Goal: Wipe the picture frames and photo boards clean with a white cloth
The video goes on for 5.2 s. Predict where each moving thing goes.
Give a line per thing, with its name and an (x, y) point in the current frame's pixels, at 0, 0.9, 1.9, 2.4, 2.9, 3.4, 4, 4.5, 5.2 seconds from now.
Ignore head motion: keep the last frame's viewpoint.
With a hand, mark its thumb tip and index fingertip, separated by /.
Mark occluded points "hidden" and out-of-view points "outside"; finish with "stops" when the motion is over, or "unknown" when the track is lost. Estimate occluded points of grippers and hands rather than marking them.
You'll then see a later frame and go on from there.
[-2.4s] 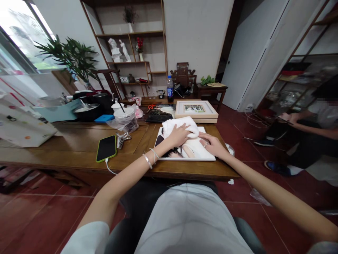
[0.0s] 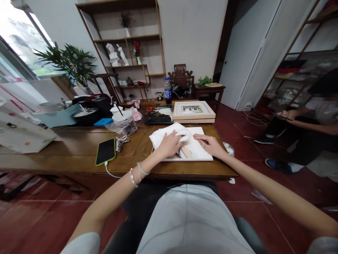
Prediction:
white cloth: (170, 137) (160, 130) (167, 129) (174, 159) (163, 131) (170, 149) (171, 131) (180, 146) (173, 135)
left hand: (182, 142)/(185, 139) (167, 138)/(170, 137) (172, 138)/(175, 137) (178, 174)/(188, 175) (175, 139)/(177, 134) (180, 162)/(186, 162) (181, 140)/(183, 137) (193, 160)/(197, 157) (190, 139)/(188, 136)

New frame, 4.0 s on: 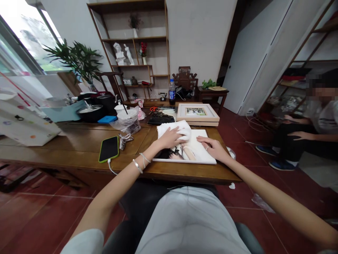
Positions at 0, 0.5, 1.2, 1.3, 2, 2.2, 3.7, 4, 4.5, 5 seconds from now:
white cloth: (174, 132) (184, 147) (177, 136) (180, 138) (184, 139) (189, 131) (171, 149) (167, 131) (170, 154) (169, 134)
left hand: (185, 142)/(186, 139) (196, 162)/(200, 159) (194, 141)/(192, 137) (197, 146)/(195, 143) (197, 143)/(193, 144) (204, 130)/(201, 132) (180, 162)/(184, 163) (177, 141)/(179, 137) (177, 169)/(182, 169) (178, 145)/(181, 140)

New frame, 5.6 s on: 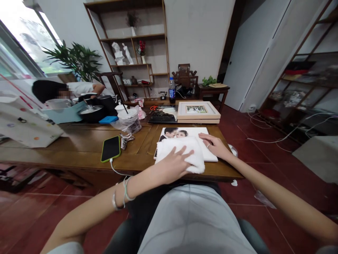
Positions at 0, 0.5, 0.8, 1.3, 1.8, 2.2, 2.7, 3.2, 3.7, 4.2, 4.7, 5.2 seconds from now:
white cloth: (180, 154) (168, 131) (168, 129) (176, 154) (171, 129) (182, 143) (183, 140) (182, 136) (185, 149) (180, 134) (191, 162) (185, 130)
left hand: (189, 171)/(193, 166) (178, 140)/(181, 138) (177, 138)/(179, 135) (184, 173)/(189, 169) (183, 138)/(184, 137) (194, 158)/(197, 155) (194, 152)/(196, 150) (194, 146)/(195, 143) (196, 162)/(197, 160) (199, 140)/(196, 136) (196, 175)/(200, 176) (193, 131)/(194, 133)

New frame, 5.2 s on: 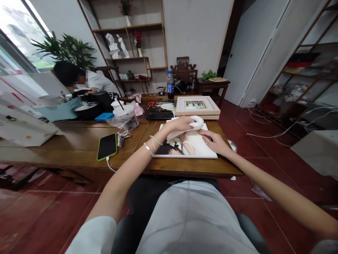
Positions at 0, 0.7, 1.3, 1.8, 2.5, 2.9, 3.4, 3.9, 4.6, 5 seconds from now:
white cloth: (184, 126) (164, 126) (162, 124) (170, 153) (168, 127) (177, 150) (174, 125) (182, 147) (181, 126) (186, 143)
left hand: (193, 128)/(193, 130) (170, 130)/(168, 132) (173, 129)/(173, 129) (176, 167)/(179, 169) (175, 135)/(179, 134) (185, 165)/(188, 169) (186, 134)/(187, 129) (197, 164)/(199, 159) (193, 136)/(195, 132) (203, 156)/(201, 151)

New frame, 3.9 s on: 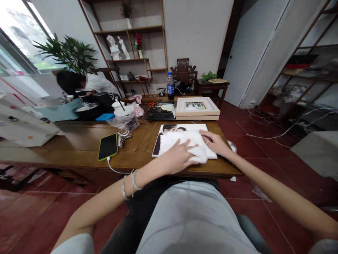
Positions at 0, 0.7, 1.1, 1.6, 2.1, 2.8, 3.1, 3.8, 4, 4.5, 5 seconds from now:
white cloth: (182, 147) (181, 127) (186, 143) (181, 137) (190, 126) (166, 133) (174, 155) (169, 129) (169, 142) (172, 142) (170, 127)
left hand: (197, 164)/(199, 160) (193, 136)/(195, 133) (203, 156)/(201, 152) (196, 148)/(194, 144) (201, 129)/(202, 129) (172, 141)/(173, 144) (178, 166)/(184, 170) (167, 137)/(176, 136) (168, 152)/(179, 152) (172, 153)/(179, 155) (180, 136)/(182, 131)

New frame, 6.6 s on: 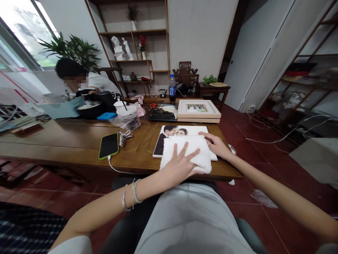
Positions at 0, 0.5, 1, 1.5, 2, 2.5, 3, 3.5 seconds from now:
white cloth: (185, 155) (181, 131) (194, 157) (182, 131) (186, 129) (164, 127) (172, 153) (168, 127)
left hand: (201, 175)/(195, 169) (198, 138)/(194, 134) (214, 175)/(207, 167) (195, 137)/(194, 136) (201, 131)/(195, 130) (175, 133)/(175, 132) (181, 171)/(182, 170) (179, 137)/(178, 134)

